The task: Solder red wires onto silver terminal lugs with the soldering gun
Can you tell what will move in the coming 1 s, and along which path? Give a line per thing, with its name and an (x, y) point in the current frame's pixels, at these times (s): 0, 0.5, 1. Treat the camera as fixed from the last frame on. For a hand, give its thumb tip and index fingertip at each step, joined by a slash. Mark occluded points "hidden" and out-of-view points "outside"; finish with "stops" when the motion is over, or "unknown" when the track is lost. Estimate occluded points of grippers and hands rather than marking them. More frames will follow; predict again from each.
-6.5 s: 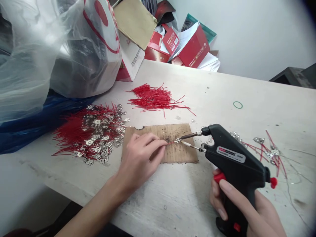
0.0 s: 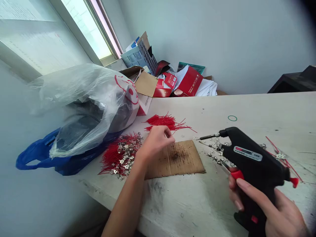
black soldering gun: (253, 169) (270, 164) (266, 161)
left hand: (172, 140)/(172, 140) (214, 189)/(214, 185) (230, 195)/(220, 188)
right hand: (238, 178)/(232, 182) (232, 180)/(236, 171) (232, 174)/(236, 172)

